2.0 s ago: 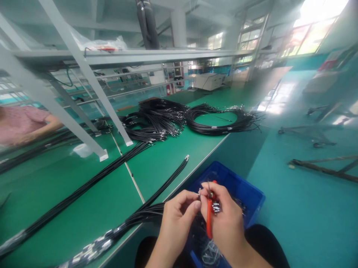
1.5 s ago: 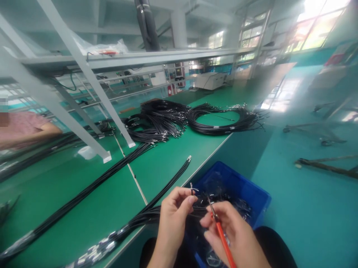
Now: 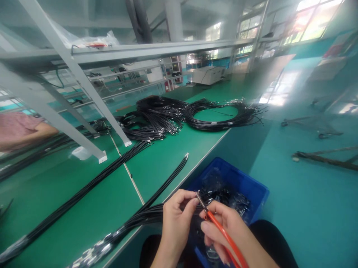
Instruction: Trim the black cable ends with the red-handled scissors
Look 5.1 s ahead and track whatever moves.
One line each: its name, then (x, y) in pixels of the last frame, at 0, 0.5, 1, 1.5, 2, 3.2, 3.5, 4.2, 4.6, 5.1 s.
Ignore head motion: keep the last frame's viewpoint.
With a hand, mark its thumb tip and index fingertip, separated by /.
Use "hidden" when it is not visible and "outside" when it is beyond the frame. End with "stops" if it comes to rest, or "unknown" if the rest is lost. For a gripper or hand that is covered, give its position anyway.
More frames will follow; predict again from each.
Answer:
red-handled scissors: (216, 224) (218, 229) (229, 210) (230, 215) (232, 227) (214, 202) (210, 204) (213, 203) (213, 206) (210, 208)
black cable: (196, 196) (198, 196) (208, 203) (204, 201) (198, 201) (197, 203) (194, 206) (195, 202) (197, 200) (198, 200)
left hand: (197, 200)/(200, 199) (196, 197)/(200, 197) (204, 205)/(206, 212) (202, 203)/(202, 209) (200, 205)/(196, 208) (199, 207)/(196, 212) (197, 209)/(194, 215) (199, 205)/(194, 211) (197, 203)/(198, 210) (197, 202)/(199, 209)
right hand: (198, 225)/(202, 220) (204, 235)/(206, 226) (212, 196)/(218, 188) (211, 206)/(217, 192) (215, 232)/(208, 222) (197, 198)/(203, 182) (196, 202)/(200, 187) (197, 195)/(204, 185) (197, 196)/(206, 184) (200, 197)/(206, 186)

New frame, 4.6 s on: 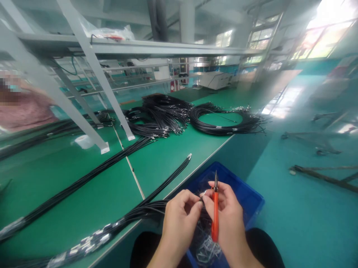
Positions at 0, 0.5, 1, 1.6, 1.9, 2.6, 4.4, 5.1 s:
red-handled scissors: (216, 206) (213, 208) (227, 226) (225, 222) (224, 223) (216, 206) (216, 205) (236, 205)
black cable: (200, 199) (201, 199) (192, 194) (193, 197) (193, 197) (195, 200) hidden hidden
left hand: (200, 202)/(201, 209) (200, 201)/(201, 208) (191, 198)/(194, 203) (191, 200)/(194, 206) (192, 200)/(193, 207) (190, 197)/(193, 200) (205, 209)/(212, 204) (206, 209)/(210, 213)
right hand: (201, 196)/(211, 185) (203, 197)/(210, 186) (214, 234)/(203, 220) (214, 225)/(201, 223) (209, 226)/(202, 219) (208, 200)/(207, 187) (214, 197)/(216, 189) (219, 192)/(225, 183)

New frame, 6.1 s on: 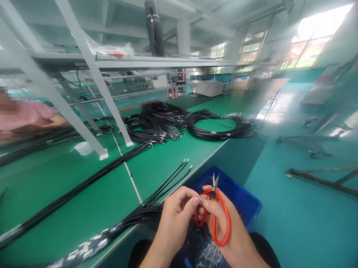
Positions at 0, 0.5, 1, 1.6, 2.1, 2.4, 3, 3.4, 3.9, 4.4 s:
red-handled scissors: (214, 208) (213, 203) (213, 202) (215, 199) (217, 205) (215, 200) (213, 203) (207, 205) (217, 210) (227, 208)
black cable: (200, 199) (191, 194) (195, 194) (195, 195) (195, 196) (196, 196) (196, 197) (195, 197) (195, 197) (203, 205)
left hand: (200, 198)/(201, 205) (190, 196)/(195, 195) (196, 201)/(200, 203) (199, 203)/(198, 209) (197, 199)/(194, 205) (198, 200)/(196, 207) (197, 201)/(195, 207) (197, 201)/(193, 208) (195, 201)/(196, 205) (199, 208)/(205, 212)
right hand: (204, 197)/(206, 190) (204, 194)/(207, 188) (203, 191)/(203, 185) (201, 189)/(208, 180) (204, 195)/(212, 183) (201, 188)/(207, 178) (202, 191)/(208, 182) (201, 197)/(205, 185) (210, 197)/(213, 187) (211, 201)/(212, 186)

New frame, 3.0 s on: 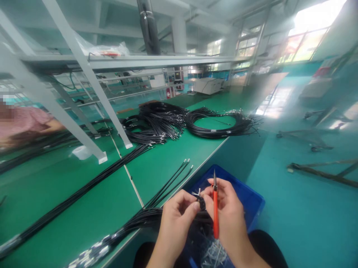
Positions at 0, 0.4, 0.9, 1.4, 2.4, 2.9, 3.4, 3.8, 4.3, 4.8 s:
red-handled scissors: (216, 204) (210, 206) (220, 211) (231, 210) (231, 205) (224, 203) (223, 210) (208, 204) (212, 227) (212, 223)
black cable: (199, 199) (198, 198) (198, 199) (206, 207) (208, 210) (200, 200) (198, 198) (199, 197) (189, 192) (195, 193)
left hand: (199, 203)/(197, 209) (199, 203)/(196, 210) (197, 203)/(198, 207) (202, 210)/(208, 214) (204, 211)/(210, 216) (200, 201)/(199, 206) (199, 200)/(199, 205) (199, 199)/(199, 205) (192, 195)/(192, 195) (196, 198)/(196, 197)
right hand: (205, 192)/(210, 182) (204, 199)/(207, 186) (213, 198)/(216, 188) (214, 202)/(214, 187) (217, 204)/(214, 188) (209, 194)/(213, 180) (209, 197)/(213, 184) (205, 198)/(205, 187) (196, 230)/(196, 220) (196, 218)/(196, 213)

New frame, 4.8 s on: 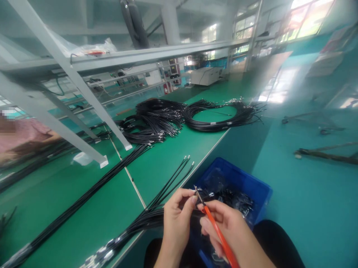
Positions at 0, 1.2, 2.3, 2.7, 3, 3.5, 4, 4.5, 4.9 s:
red-handled scissors: (214, 223) (221, 227) (238, 217) (233, 224) (233, 222) (232, 227) (206, 201) (245, 191) (231, 205)
black cable: (195, 193) (199, 193) (205, 199) (200, 198) (201, 197) (201, 196) (186, 191) hidden hidden
black cable: hidden hidden hidden hidden hidden hidden hidden (199, 187) (205, 198)
left hand: (197, 197)/(196, 197) (198, 196)/(202, 197) (203, 201)/(205, 204) (202, 200)/(201, 203) (202, 200)/(200, 203) (200, 199)/(199, 202) (188, 199)/(190, 197) (192, 195)/(195, 189) (202, 202)/(207, 203)
right hand: (197, 219)/(198, 213) (204, 226)/(207, 222) (218, 213)/(218, 196) (222, 224)/(211, 220) (220, 219)/(209, 216) (217, 234)/(214, 225) (203, 200)/(200, 190) (228, 180)/(233, 171) (212, 198)/(219, 184)

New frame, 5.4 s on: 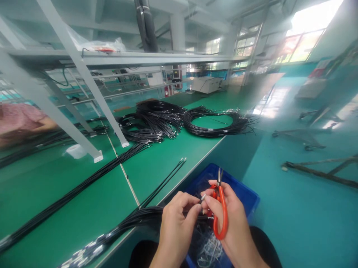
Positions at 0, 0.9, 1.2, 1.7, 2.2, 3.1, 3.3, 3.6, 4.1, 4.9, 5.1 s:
red-handled scissors: (219, 202) (208, 206) (207, 206) (208, 205) (210, 203) (204, 206) (200, 206) (204, 220) (202, 224) (213, 222) (209, 226)
black cable: (200, 201) (195, 200) (196, 200) (195, 196) (194, 198) (192, 197) (193, 198) (183, 191) (185, 194) (189, 192) (189, 193)
left hand: (198, 205)/(202, 210) (195, 198)/(195, 206) (195, 199)/(193, 202) (188, 200)/(197, 200) (193, 203)/(195, 205) (193, 202)/(194, 205) (193, 202)/(195, 207) (185, 195)/(186, 195) (186, 199)/(188, 198) (188, 196)/(190, 195) (189, 197)/(191, 197)
right hand: (205, 193)/(212, 183) (198, 199)/(200, 189) (199, 198)/(200, 189) (198, 195)/(200, 189) (202, 193)/(202, 185) (196, 195)/(199, 183) (197, 200)/(197, 187) (196, 209)/(199, 194) (183, 222)/(184, 214) (194, 218)/(195, 215) (192, 224)/(193, 220)

